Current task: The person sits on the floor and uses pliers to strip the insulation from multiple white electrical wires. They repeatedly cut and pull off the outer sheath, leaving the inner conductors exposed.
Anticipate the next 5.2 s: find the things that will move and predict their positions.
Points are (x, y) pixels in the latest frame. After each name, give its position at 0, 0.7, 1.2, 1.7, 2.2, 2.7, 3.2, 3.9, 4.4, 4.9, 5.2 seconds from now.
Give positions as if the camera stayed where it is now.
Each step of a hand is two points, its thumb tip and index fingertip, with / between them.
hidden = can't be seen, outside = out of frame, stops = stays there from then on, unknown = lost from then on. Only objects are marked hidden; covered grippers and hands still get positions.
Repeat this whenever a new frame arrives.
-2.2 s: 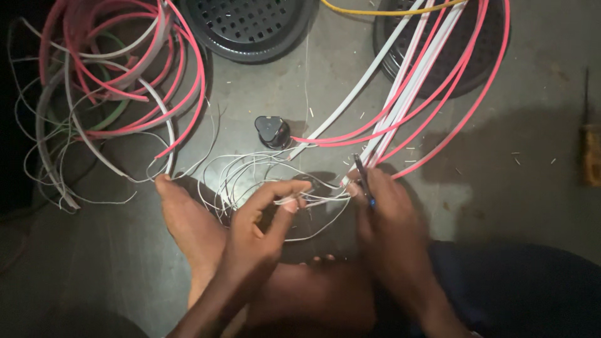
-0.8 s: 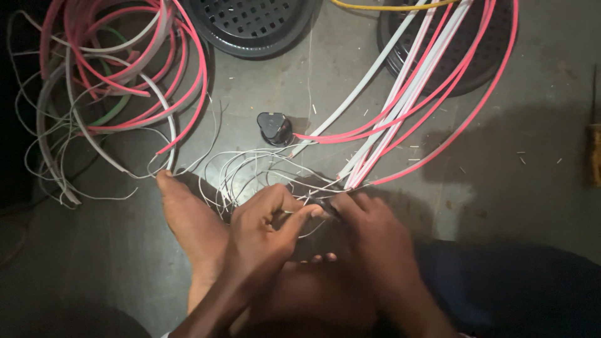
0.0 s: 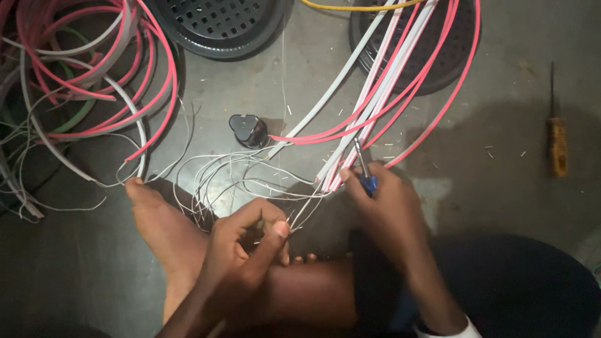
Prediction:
blue-handled pliers: (365, 173) (354, 165) (351, 165) (363, 166) (351, 178) (341, 184) (339, 183) (307, 217) (314, 207) (295, 214) (295, 221)
thin white electrical wires: (297, 218) (273, 192) (251, 191) (261, 181) (266, 188) (244, 180) (223, 184) (254, 188) (287, 190) (263, 191) (265, 192)
left hand: (284, 226)/(283, 238) (253, 198)/(249, 179) (165, 176)/(179, 165) (257, 212)/(251, 205) (304, 235)/(297, 221) (217, 164)/(250, 163) (218, 179)/(243, 167) (243, 185)/(238, 158) (281, 202)/(288, 209) (257, 193)/(267, 198) (255, 194)/(267, 197)
right hand: (347, 172)/(360, 185) (334, 173)/(349, 179) (331, 173)/(343, 182) (344, 168)/(345, 170) (346, 186)/(344, 164) (337, 194)/(341, 178) (330, 193)/(334, 178) (287, 235)/(283, 240) (295, 224)/(292, 227) (299, 238)/(305, 217) (301, 244)/(302, 220)

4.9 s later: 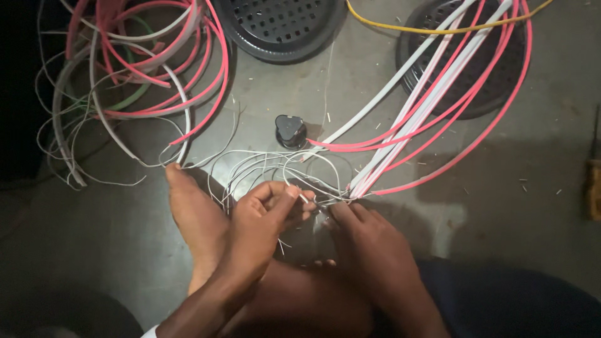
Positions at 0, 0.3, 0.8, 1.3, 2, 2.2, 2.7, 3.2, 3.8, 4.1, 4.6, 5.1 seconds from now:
blue-handled pliers: (326, 214) (323, 221) (321, 218) (322, 217) (349, 210) (349, 208) (345, 216) (362, 203) (344, 203) (330, 211) (333, 217) (353, 194)
thin white electrical wires: (299, 188) (300, 189) (299, 188) (300, 188) (310, 194) (312, 196) (320, 199) (318, 198) (313, 194) (313, 195) (311, 202) (316, 200)
left hand: (294, 188)/(301, 195) (293, 188)/(303, 193) (293, 188)/(301, 195) (293, 188)/(302, 195) (306, 199)/(315, 206) (314, 201)/(318, 211) (323, 216)/(319, 208) (309, 222)/(299, 193) (313, 214)/(312, 203) (314, 222)/(315, 207) (322, 225)/(312, 215) (313, 212)/(309, 199)
right hand: (327, 238)/(336, 218) (327, 244)/(330, 221) (322, 234)/(332, 227) (323, 233)/(328, 222) (328, 218)/(322, 207) (328, 219)/(324, 217) (330, 220)/(338, 214) (347, 212)/(354, 204) (339, 236)/(344, 200) (330, 259)/(338, 199) (335, 239)/(330, 222) (366, 218)/(356, 177)

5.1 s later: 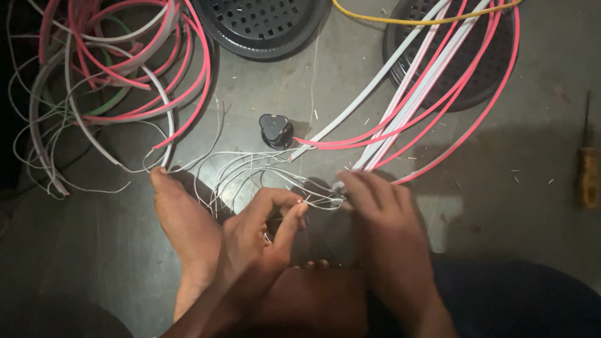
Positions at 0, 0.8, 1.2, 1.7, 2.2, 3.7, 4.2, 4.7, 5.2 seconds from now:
blue-handled pliers: (340, 192) (322, 208) (350, 203) (469, 150) (588, 40) stops
black electrical plug: (275, 131) (275, 131) (275, 131) (275, 131) (275, 131) (311, 163) (315, 183) (316, 188) (317, 192)
thin white electrical wires: (305, 198) (303, 201) (306, 201) (309, 195) (300, 193) (328, 202) (333, 192) (337, 186) (339, 192)
left hand: (302, 211)/(298, 198) (308, 221)/(302, 211) (318, 225)/(299, 231) (300, 205)/(303, 192) (289, 199)/(289, 189) (319, 184)/(303, 123) (320, 201)/(309, 144) (321, 211)/(312, 151) (320, 217)/(316, 160)
right hand: (357, 215)/(345, 174) (332, 246)/(329, 200) (344, 217)/(342, 205) (459, 156)/(461, 141) (455, 123)/(438, 130) (335, 187)/(325, 191) (343, 182)/(340, 167) (348, 188)/(339, 172) (350, 194)/(332, 179)

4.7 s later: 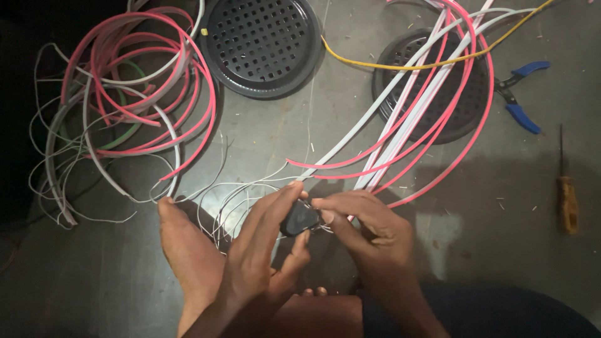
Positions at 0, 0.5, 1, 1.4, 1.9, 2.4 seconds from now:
black electrical plug: (300, 218) (301, 221) (284, 205) (291, 207) (284, 210) (296, 222)
thin white electrical wires: (319, 216) (321, 221) (305, 234) (303, 232) (297, 226) (315, 230)
left hand: (304, 239)/(294, 186) (304, 244)/(298, 193) (289, 223)/(276, 169) (295, 228)/(285, 175) (288, 224)/(281, 179) (302, 239)/(292, 190)
right hand: (329, 218)/(320, 203) (331, 223)/(315, 209) (325, 223)/(323, 206) (315, 230)/(324, 215) (301, 241)/(304, 224) (321, 216)/(315, 205)

